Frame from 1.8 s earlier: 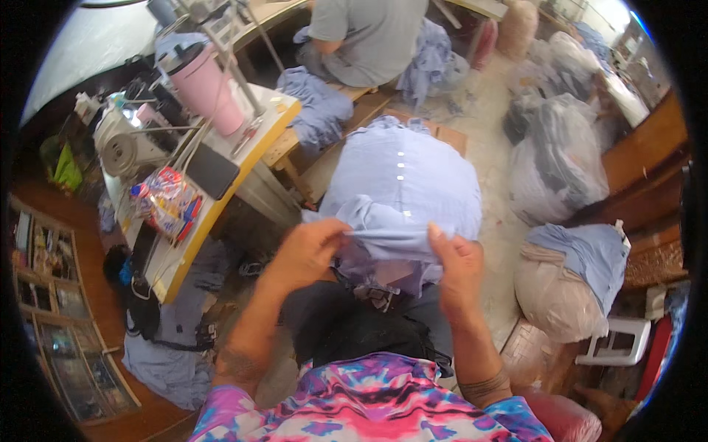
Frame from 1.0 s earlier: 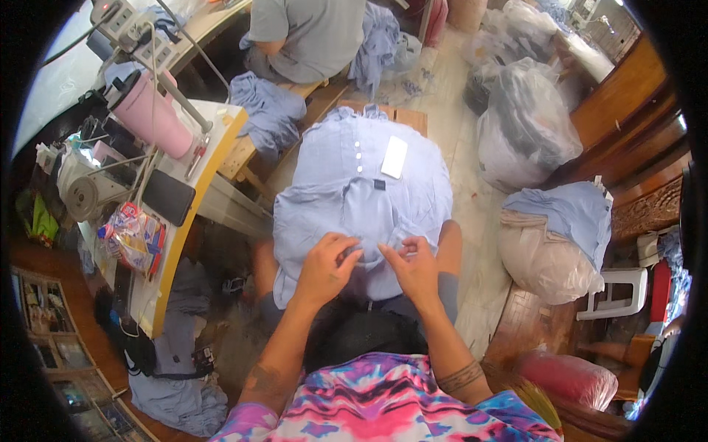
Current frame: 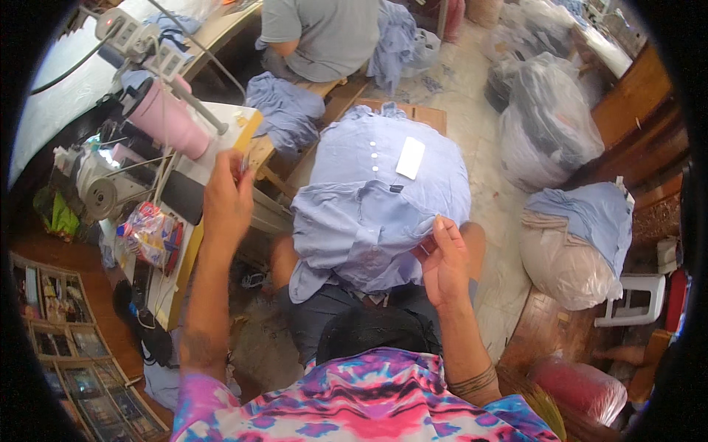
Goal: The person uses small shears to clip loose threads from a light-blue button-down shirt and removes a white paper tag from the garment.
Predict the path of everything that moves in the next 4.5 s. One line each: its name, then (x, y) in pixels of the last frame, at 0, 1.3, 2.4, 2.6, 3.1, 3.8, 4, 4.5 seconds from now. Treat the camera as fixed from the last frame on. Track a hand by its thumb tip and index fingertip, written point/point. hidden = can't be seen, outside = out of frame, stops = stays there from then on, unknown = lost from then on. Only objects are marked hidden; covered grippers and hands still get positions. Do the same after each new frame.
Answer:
light-blue button-down shirt: (360, 234) (339, 235) stops
small red-handled thread shears: (241, 168) (349, 293) (334, 286) (322, 279) (323, 275) (339, 291) (335, 281) (332, 290)
left hand: (248, 172)/(243, 160) (378, 273)/(376, 264) (364, 282)/(369, 277) (354, 277)/(366, 279) (359, 271)/(365, 271) (372, 282)/(374, 283) (366, 277)/(369, 284) (367, 282)/(371, 283)
right hand: (441, 222)/(432, 222) (391, 290)/(400, 270) (384, 281)/(385, 275) (385, 281)/(382, 274) (383, 277)/(385, 268) (390, 274)/(381, 284) (391, 279)/(381, 287) (377, 284)/(375, 288)

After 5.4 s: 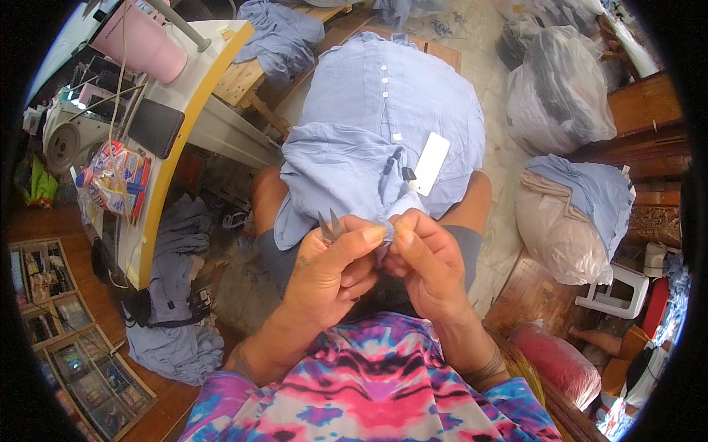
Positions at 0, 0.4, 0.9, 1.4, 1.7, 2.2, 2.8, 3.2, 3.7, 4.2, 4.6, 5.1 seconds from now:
light-blue button-down shirt: (343, 177) (341, 173) (335, 170) (332, 174) (328, 172) (325, 174) (318, 177) (317, 177) (323, 178) (331, 192) (339, 195) (333, 193)
small red-handled thread shears: (331, 228) (332, 239) (364, 255) (364, 258) (364, 253) (352, 248) (319, 228) (298, 218) (299, 244) (288, 242) (292, 220) (303, 241)
thin light-blue fabric strip: hidden hidden hidden hidden hidden hidden hidden hidden hidden (360, 272) (363, 277) (385, 263)
left hand: (370, 230)/(369, 242) (351, 241)/(364, 236) (381, 271)/(380, 237) (378, 272)/(377, 243) (373, 271)/(374, 244) (361, 262)/(363, 244) (331, 232)/(338, 236) (311, 227)/(317, 231) (332, 249)/(327, 249) (318, 242)/(316, 247) (314, 227)/(312, 237) (327, 250)/(328, 258)
right hand: (410, 228)/(396, 247) (405, 216)/(391, 231) (403, 210)/(387, 221) (398, 218)/(384, 229) (394, 219)/(379, 228) (376, 223)/(367, 234) (377, 229)/(369, 242) (376, 224)/(373, 236) (362, 266)/(375, 253) (382, 285)/(380, 275) (392, 305)/(382, 296) (397, 257)/(390, 274)

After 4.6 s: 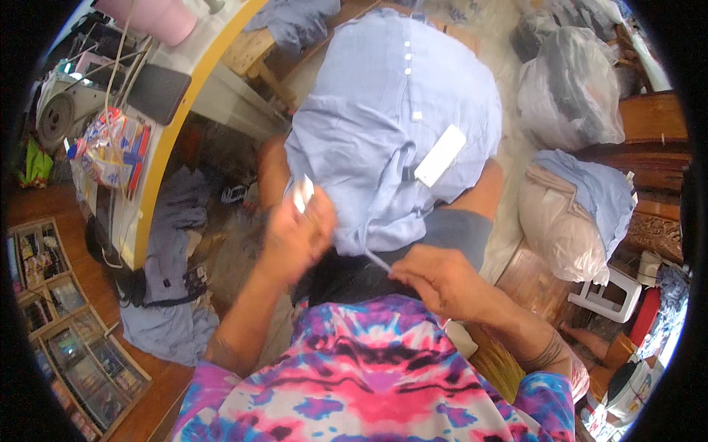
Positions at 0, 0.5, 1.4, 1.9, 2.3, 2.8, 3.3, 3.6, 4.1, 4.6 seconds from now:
light-blue button-down shirt: (354, 171) (352, 170) (339, 174) (346, 177) (340, 185) (332, 185) (329, 179) (324, 165) (333, 175) (333, 182)
small red-handled thread shears: (303, 197) (317, 220) (173, 206) (202, 228) (216, 234) (202, 273) (242, 273) (278, 288) (258, 310) (219, 256)
thin light-blue fabric strip: (376, 260) (404, 246) (345, 209) (294, 229) (328, 196) (306, 227) (299, 259) (300, 266) (305, 274) (300, 227)
left hand: (328, 205)/(325, 215) (344, 231)/(343, 239) (189, 201)/(195, 204) (216, 219)/(219, 224) (228, 225)/(232, 231) (214, 265)/(218, 267) (257, 281)/(250, 272) (290, 298)/(281, 300) (279, 312)/(271, 318) (223, 243)/(233, 257)
right hand: (406, 290)/(396, 280) (417, 241)/(408, 258) (521, 183)/(521, 195) (456, 164)/(455, 184) (508, 105)/(494, 118) (462, 84)/(460, 101) (368, 191)/(379, 204) (305, 219)/(319, 201) (362, 225)/(363, 207) (380, 133)/(416, 157)

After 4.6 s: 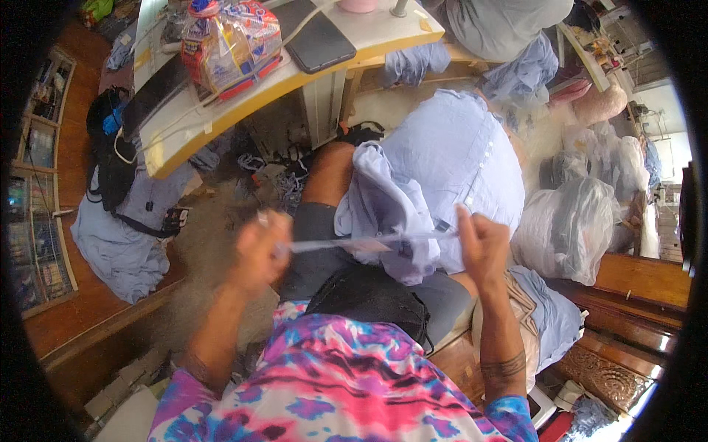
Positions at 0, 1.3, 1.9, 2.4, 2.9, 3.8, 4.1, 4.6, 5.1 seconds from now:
light-blue button-down shirt: (389, 215) (397, 215) (389, 204) (387, 203) (387, 203) (388, 196) (384, 195) (497, 110) (424, 8)
small red-handled thread shears: (263, 221) (186, 201) (177, 219) (182, 223) (189, 227) (205, 203) hidden hidden hidden
thin light-blue fabric strip: (365, 240) (380, 203) (380, 212) (327, 226) (287, 237) (275, 207) hidden hidden hidden
left hand: (277, 212)/(277, 230) (193, 190)/(201, 206) (175, 214)/(184, 219) (196, 239)/(191, 235) (210, 224)/(209, 228) (223, 204)/(220, 204) (231, 225)/(225, 221) (270, 235)/(267, 237) (269, 276)/(270, 281)
right hand: (458, 204)/(470, 233) (580, 167)/(582, 186) (583, 173)/(583, 184) (560, 197)/(569, 211) (435, 241)/(459, 216) (390, 267)/(423, 229) (408, 249)/(411, 242) (566, 89)/(557, 78) outside

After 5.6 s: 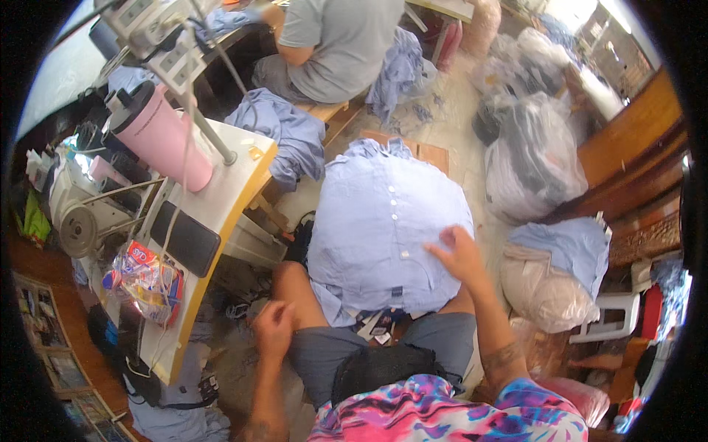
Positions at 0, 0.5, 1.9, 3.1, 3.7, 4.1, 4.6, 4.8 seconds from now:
light-blue button-down shirt: (389, 227) (405, 233) (415, 109) (386, 283) (376, 303) (378, 291) stops
small red-handled thread shears: hidden hidden hidden hidden hidden (369, 302) (387, 328) (388, 327)
left hand: (292, 306)/(286, 306) (358, 285)/(344, 280) unknown
right hand: (428, 248)/(445, 238) (455, 276)/(459, 277) unknown

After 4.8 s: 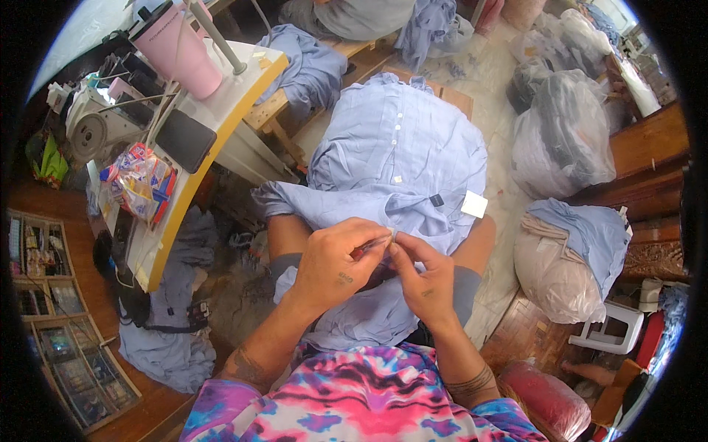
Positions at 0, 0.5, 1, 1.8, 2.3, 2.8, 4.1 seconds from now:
light-blue button-down shirt: (365, 218) (366, 216) (356, 231) (340, 236) (350, 228) stops
small red-handled thread shears: (368, 246) (357, 244) hidden hidden (334, 245) (345, 279) (368, 274)
left hand: (382, 242)/(384, 233) (375, 239)/(374, 230) (249, 280)/(246, 270) (234, 264)/(230, 260) (357, 247)/(358, 244) (368, 278)/(365, 268) (360, 277)/(390, 279)
right hand: (393, 248)/(393, 236) (389, 248)/(387, 238) (386, 248)/(385, 236) (367, 266)/(365, 257) (367, 266)/(367, 252) (390, 258)/(376, 264) (389, 256)/(379, 249)

